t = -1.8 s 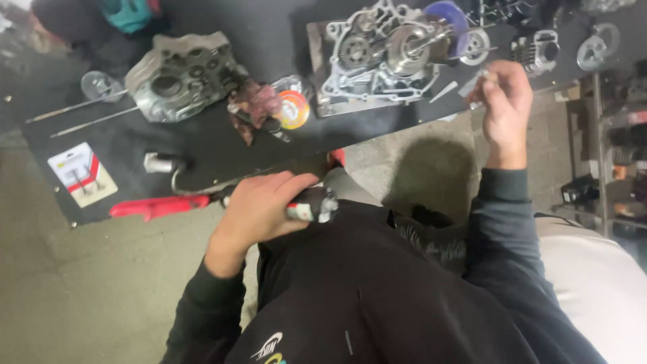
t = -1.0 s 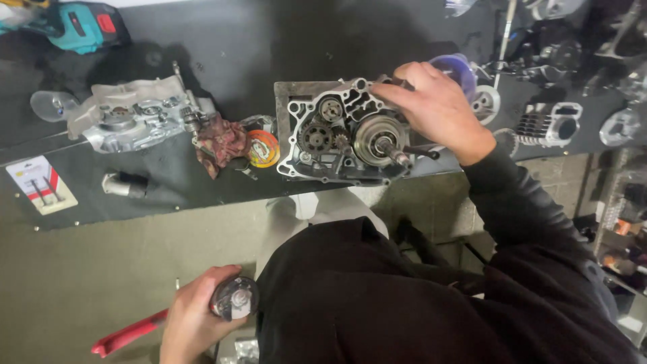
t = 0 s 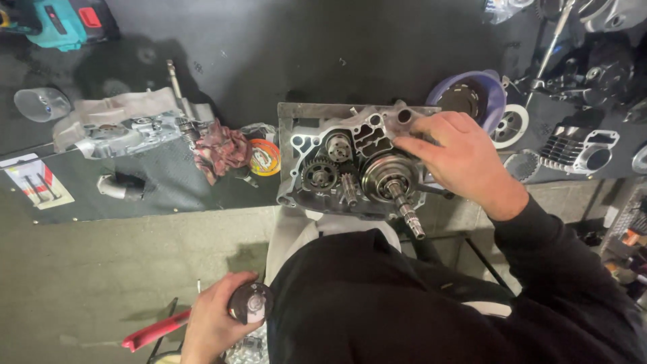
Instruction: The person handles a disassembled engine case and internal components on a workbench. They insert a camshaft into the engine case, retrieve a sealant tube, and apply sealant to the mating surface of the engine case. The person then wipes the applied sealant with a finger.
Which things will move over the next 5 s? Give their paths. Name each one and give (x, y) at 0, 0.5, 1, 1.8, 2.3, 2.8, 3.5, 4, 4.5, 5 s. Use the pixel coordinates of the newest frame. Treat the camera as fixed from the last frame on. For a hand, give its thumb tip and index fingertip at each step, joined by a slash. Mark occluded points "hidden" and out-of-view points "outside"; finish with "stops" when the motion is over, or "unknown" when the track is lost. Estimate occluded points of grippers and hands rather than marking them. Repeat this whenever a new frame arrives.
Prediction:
sealant cartridge in a red-handled caulking gun: (248, 305) (245, 300) (245, 299) (244, 292) (244, 290) (242, 287) (233, 276) (224, 274) (223, 275) (226, 268)
left hand: (260, 318)/(251, 278) (258, 310)/(250, 273) (260, 306)/(251, 270) (258, 302)/(251, 266) (256, 301)/(248, 266) (254, 299)/(246, 265) (244, 287)/(239, 254) (236, 283)/(232, 251) stops
right hand: (423, 154)/(398, 142) (427, 158)/(398, 149) (428, 159)/(402, 146) (424, 149)/(398, 134) (421, 134)/(390, 121) (425, 134)/(400, 118) (442, 139)/(422, 122) (453, 145)/(436, 121) (445, 147)/(430, 122) (420, 120)/(398, 106)

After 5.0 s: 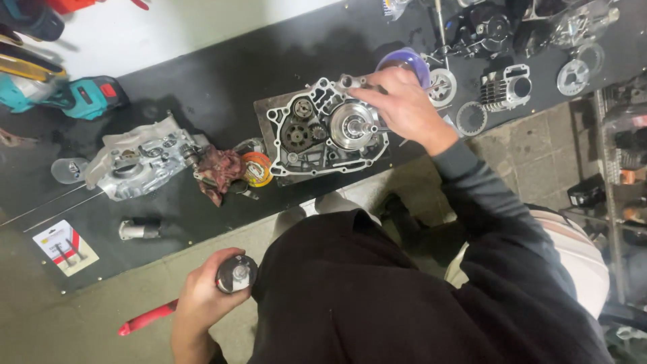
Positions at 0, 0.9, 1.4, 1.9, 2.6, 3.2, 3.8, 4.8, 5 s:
sealant cartridge in a red-handled caulking gun: (234, 276) (237, 274) (241, 280) (244, 279) (245, 277) (246, 272) (250, 276) (254, 275) (256, 274)
left hand: (246, 287)/(237, 254) (251, 285)/(240, 254) (254, 286)/(242, 256) (256, 283)/(244, 255) (259, 283)/(248, 255) (260, 282)/(248, 254) (263, 281)/(250, 252) (268, 280)/(252, 253) (269, 280)/(253, 253)
right hand: (376, 103)/(354, 92) (358, 76)/(326, 71) (345, 84)/(315, 86) (337, 81)/(307, 86) (363, 67)/(328, 72) (367, 64)/(337, 61) (364, 66)/(344, 55) (319, 74)/(321, 83) (318, 78)/(328, 80)

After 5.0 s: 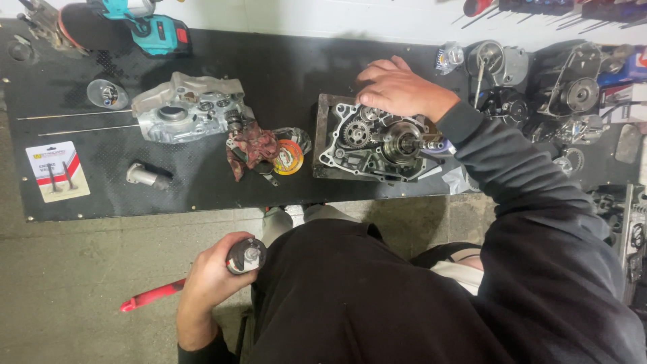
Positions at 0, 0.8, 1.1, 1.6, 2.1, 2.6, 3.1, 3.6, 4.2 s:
sealant cartridge in a red-handled caulking gun: (244, 259) (246, 210) (250, 215) (243, 219) (215, 219) (210, 214) (188, 225) stops
left hand: (254, 269)/(247, 237) (266, 224)/(242, 190) (273, 227)/(252, 191) (269, 229)/(246, 195) (235, 231)/(218, 195) (223, 237)/(219, 198) (208, 245)/(204, 211) (208, 243)/(203, 212) (210, 238)/(203, 207)
right hand: (361, 98)/(362, 105) (363, 157)/(347, 132) (303, 201)/(269, 200) (322, 180)/(302, 173) (303, 198)/(279, 184) (262, 218)/(228, 209) (389, 148)/(388, 128) (406, 129)/(397, 123) (404, 128)/(394, 125)

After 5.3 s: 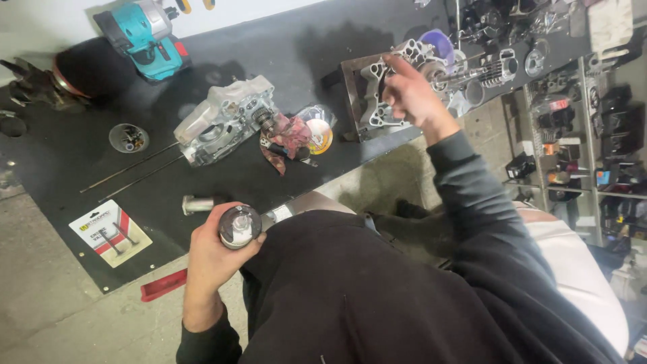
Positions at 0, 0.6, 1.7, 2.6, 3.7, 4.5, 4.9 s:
right hand: (389, 79)/(383, 55) (383, 90)/(381, 65) (382, 94)/(380, 66) (375, 111)/(379, 74) (370, 124)/(374, 86) (365, 124)/(366, 87) (359, 128)/(360, 92)

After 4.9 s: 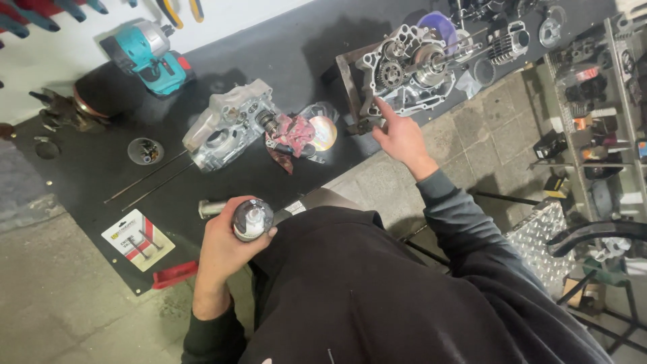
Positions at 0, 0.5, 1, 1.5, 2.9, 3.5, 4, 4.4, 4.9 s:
left hand: (273, 231)/(257, 203) (275, 232)/(260, 203) (272, 233)/(259, 204) (273, 232)/(259, 202) (273, 227)/(261, 198) (272, 228)/(259, 198) (273, 224)/(261, 193) stops
right hand: (375, 131)/(378, 96) (393, 108)/(391, 85) (399, 57)/(388, 63) (397, 64)/(386, 69) (402, 77)/(385, 72) (410, 62)/(406, 47) (402, 68)/(401, 72) (397, 73)/(399, 79) (398, 73)/(399, 76)

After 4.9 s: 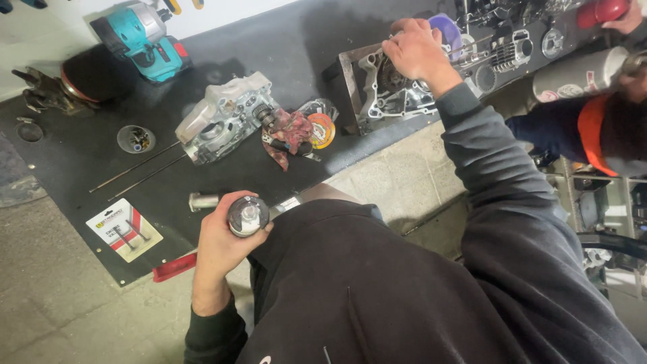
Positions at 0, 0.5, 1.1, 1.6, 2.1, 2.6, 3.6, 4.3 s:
sealant cartridge in a red-handled caulking gun: (248, 216) (247, 216) (247, 216) (248, 210) (253, 205) (255, 204) (246, 206) (243, 209)
right hand: (386, 46)/(389, 49) (382, 68)/(381, 56) (381, 72)/(381, 60) (370, 78)/(368, 66) (288, 193)/(253, 194) (295, 191)/(272, 196) (369, 79)/(378, 46) (354, 90)/(374, 57)

